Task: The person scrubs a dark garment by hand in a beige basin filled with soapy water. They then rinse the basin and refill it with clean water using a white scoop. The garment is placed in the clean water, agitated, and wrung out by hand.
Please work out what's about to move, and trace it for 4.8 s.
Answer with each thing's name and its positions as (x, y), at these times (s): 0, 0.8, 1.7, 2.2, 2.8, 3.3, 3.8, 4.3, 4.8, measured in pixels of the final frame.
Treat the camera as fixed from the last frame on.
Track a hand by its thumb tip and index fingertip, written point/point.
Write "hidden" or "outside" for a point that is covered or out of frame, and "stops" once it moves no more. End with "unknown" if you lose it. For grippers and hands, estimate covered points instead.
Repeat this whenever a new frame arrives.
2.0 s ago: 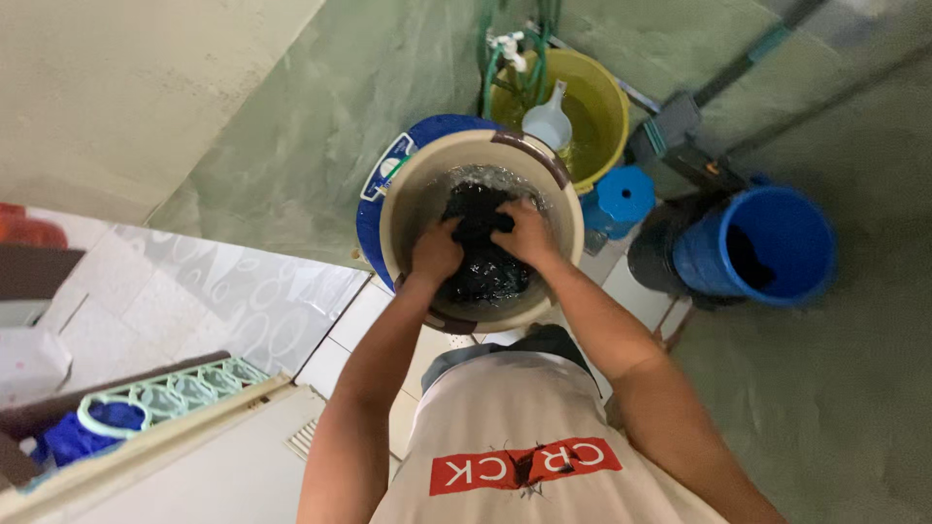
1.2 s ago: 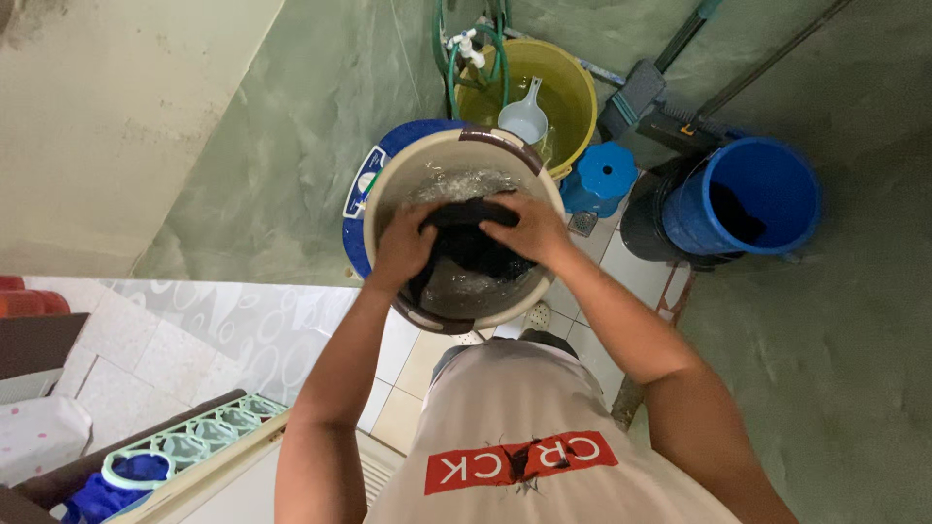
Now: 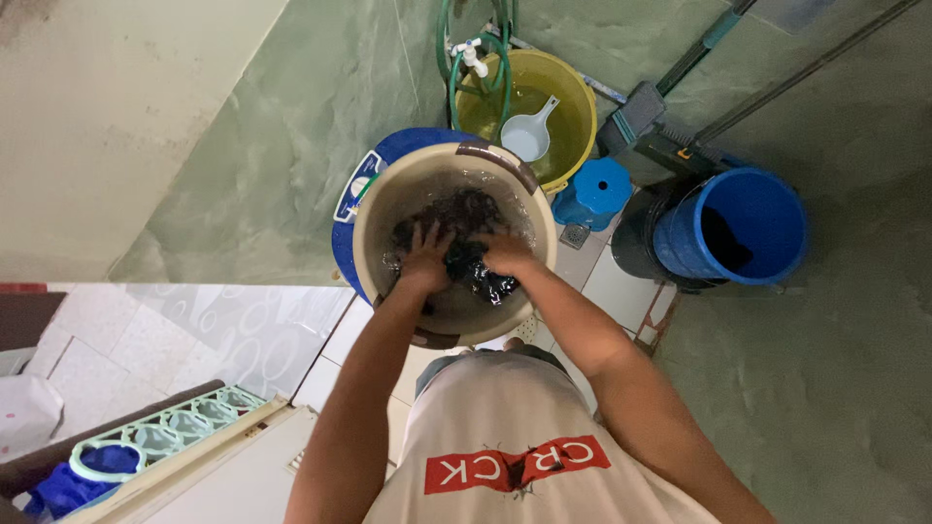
dark green-black garment: (466, 245) (476, 223) (459, 238) (468, 243) (459, 248) (459, 243) (468, 240) (455, 237) (468, 243)
left hand: (446, 282)/(452, 231) (433, 215)/(423, 189) (447, 262)/(439, 229) (424, 233)/(425, 206) (445, 246)/(435, 221) (436, 232)/(430, 220) (427, 234)/(424, 213) (451, 285)/(437, 231) (454, 235)/(450, 233)
right hand: (488, 259)/(471, 232) (487, 174)/(487, 162) (469, 258)/(467, 212) (488, 224)/(492, 197) (469, 250)/(475, 221) (479, 230)/(483, 216) (497, 212)/(504, 197) (469, 281)/(459, 245) (493, 251)/(494, 240)

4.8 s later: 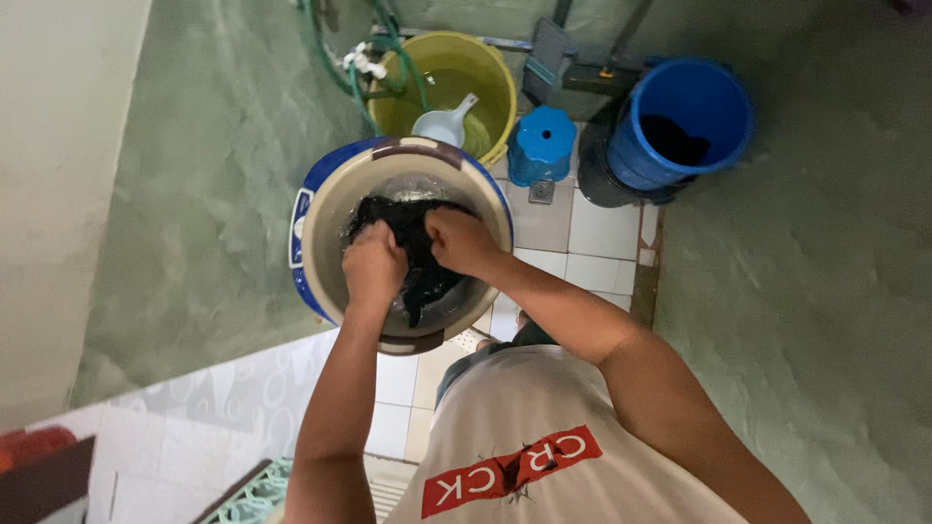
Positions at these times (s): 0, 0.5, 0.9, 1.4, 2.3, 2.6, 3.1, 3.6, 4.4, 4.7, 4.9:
dark green-black garment: (412, 247) (433, 213) (433, 213) (433, 213) (433, 213) (433, 213) (433, 213) (433, 213) hidden hidden hidden
black garment: (673, 141) (673, 141) (673, 141) (674, 184) (702, 171) (719, 139) (781, 56) (471, 164) (405, 240) (410, 247) (411, 250)
left hand: (393, 246)/(389, 245) (552, 180)/(539, 137) (689, 126)/(678, 77) (697, 137)/(688, 100) (696, 136)/(682, 112) (713, 133)/(691, 101) (672, 173)/(663, 103) (446, 214)/(429, 163) (409, 278)/(381, 229) (413, 281)/(383, 234) (417, 283)/(384, 235)
right hand: (437, 246)/(433, 235) (539, 185)/(533, 142) (700, 113)/(712, 76) (686, 179)/(703, 155) (718, 158)/(720, 151) (762, 119)/(757, 105) (861, 73)/(863, 37) (537, 161)/(512, 123) (429, 267)/(400, 212) (435, 276)/(401, 220) (436, 280)/(402, 224)

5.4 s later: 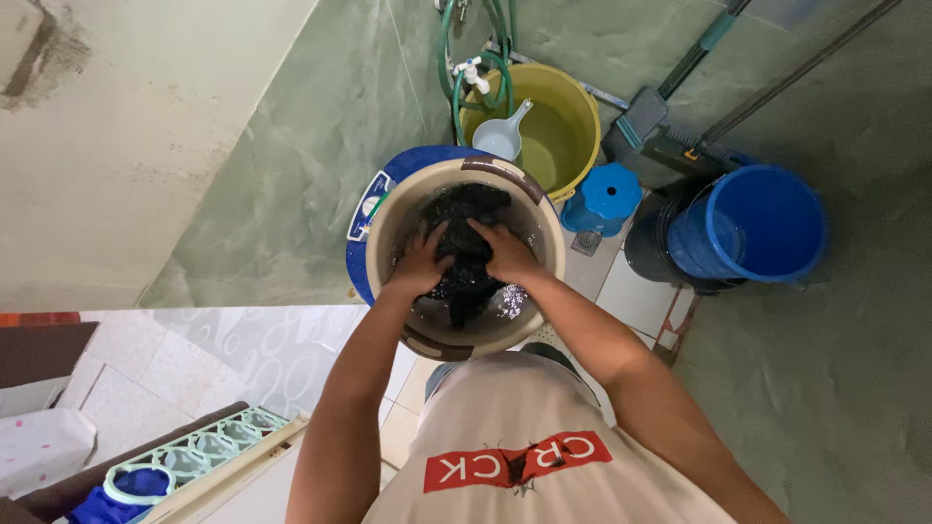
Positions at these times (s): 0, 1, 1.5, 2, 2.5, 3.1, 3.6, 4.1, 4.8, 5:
black garment: (466, 247) (467, 247) (468, 255) (467, 258) (465, 258) (459, 245) (469, 264) (475, 267) stops
left hand: (454, 260)/(444, 221) (426, 221)/(412, 194) (453, 264)/(441, 212) (461, 270)/(452, 222) (459, 263)/(450, 220) (422, 225)/(426, 200) (443, 265)/(437, 226) (493, 296)/(473, 233) (491, 297)/(470, 248) (482, 286)/(470, 236)
right hand: (493, 266)/(472, 219) (511, 224)/(495, 186) (492, 268)/(474, 222) (487, 276)/(471, 225) (490, 271)/(469, 226) (487, 218)/(465, 197) (500, 231)/(479, 215) (493, 283)/(478, 230) (493, 290)/(481, 240) (508, 264)/(494, 228)

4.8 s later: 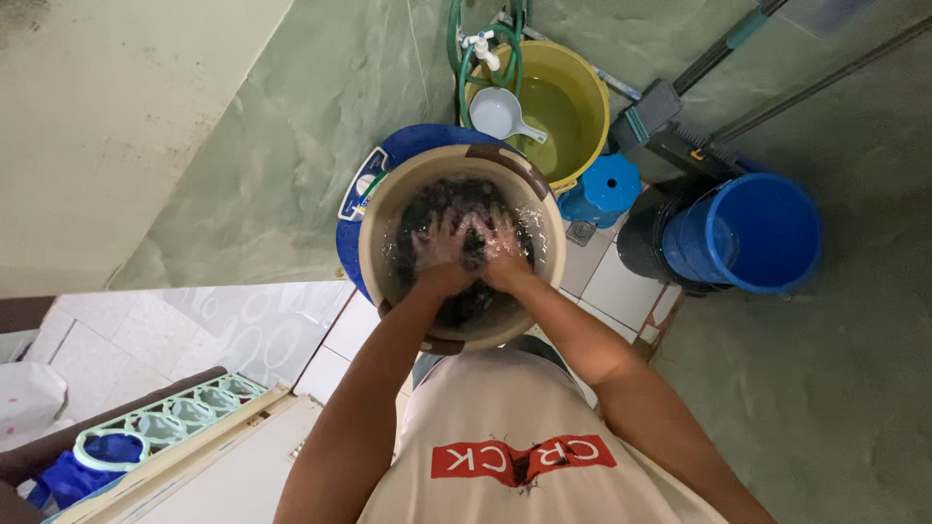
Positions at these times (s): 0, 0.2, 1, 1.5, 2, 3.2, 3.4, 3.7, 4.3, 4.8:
black garment: (469, 245) (471, 242) (481, 203) (480, 225) (471, 232) (486, 216) (486, 216) (471, 239) (470, 251) (479, 244)
left hand: (482, 273)/(464, 221) (474, 261)/(466, 209) (471, 224)/(447, 191) (425, 220)/(426, 192) (460, 262)/(447, 215) (502, 206)/(474, 175) (497, 195)/(481, 186) (472, 177)/(452, 176) (455, 220)/(431, 201) (452, 204)/(431, 195)
right hand: (484, 266)/(476, 214) (502, 241)/(491, 203) (497, 161)/(489, 140) (512, 186)/(514, 162) (500, 214)/(507, 203) (502, 191)/(477, 179) (495, 193)/(468, 189) (479, 196)/(475, 196) (473, 223)/(501, 201) (528, 198)/(511, 198)

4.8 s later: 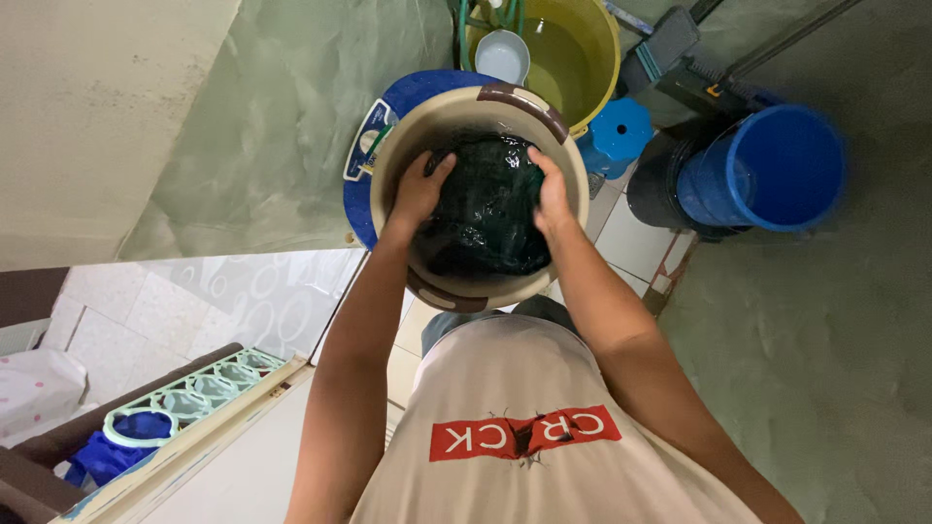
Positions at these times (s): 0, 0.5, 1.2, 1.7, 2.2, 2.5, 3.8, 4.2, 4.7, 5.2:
black garment: (484, 201) (498, 182) (458, 199) (455, 199) (474, 189) (479, 187) (492, 146) (477, 158) (461, 192) (463, 208)
left hand: (452, 158)/(430, 151) (526, 172)/(493, 158) (438, 173)/(408, 154) (437, 170)/(421, 156) (465, 184)/(459, 147) (465, 193)/(464, 160) (495, 164)/(502, 88) (442, 115)/(485, 88) (468, 130)/(469, 115) (464, 138)/(451, 127)
right hand: (532, 148)/(515, 149) (512, 143)/(481, 140) (450, 193)/(483, 151) (461, 182)/(480, 143) (479, 184)/(498, 167) (480, 193)/(484, 179) (486, 159)/(466, 147) (487, 182)/(444, 179) (456, 186)/(480, 164) (454, 181)/(479, 166)

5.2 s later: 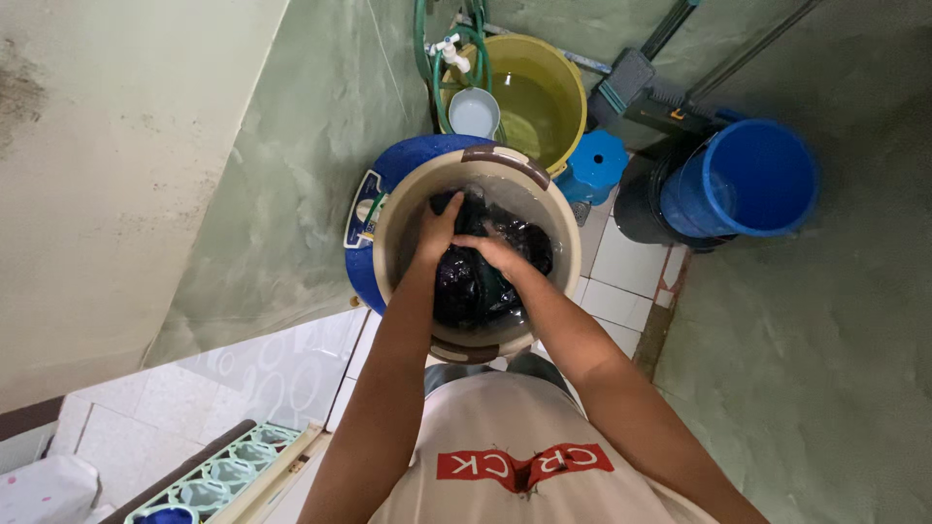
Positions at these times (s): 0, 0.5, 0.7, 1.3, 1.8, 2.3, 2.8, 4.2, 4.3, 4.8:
black garment: (466, 262) (470, 270) (470, 260) (473, 225) (467, 245) (459, 236) (461, 225) (484, 200) (486, 195) (519, 173)
left hand: (459, 197)/(446, 189) (464, 200)/(438, 196) (475, 190)/(458, 175) (421, 153)/(506, 138) (425, 177)/(474, 178) (451, 158)/(471, 182) (465, 170)/(464, 170) (506, 187)/(492, 143) (503, 190)/(492, 146) (486, 284)/(449, 195)
right hand: (455, 239)/(476, 221) (459, 242)/(482, 233) (461, 243)/(467, 231) (513, 216)/(438, 229) (519, 240)/(439, 244) (451, 254)/(443, 252) (429, 250)/(436, 219) (441, 239)/(445, 211) (441, 235)/(445, 214) (468, 203)/(469, 194)

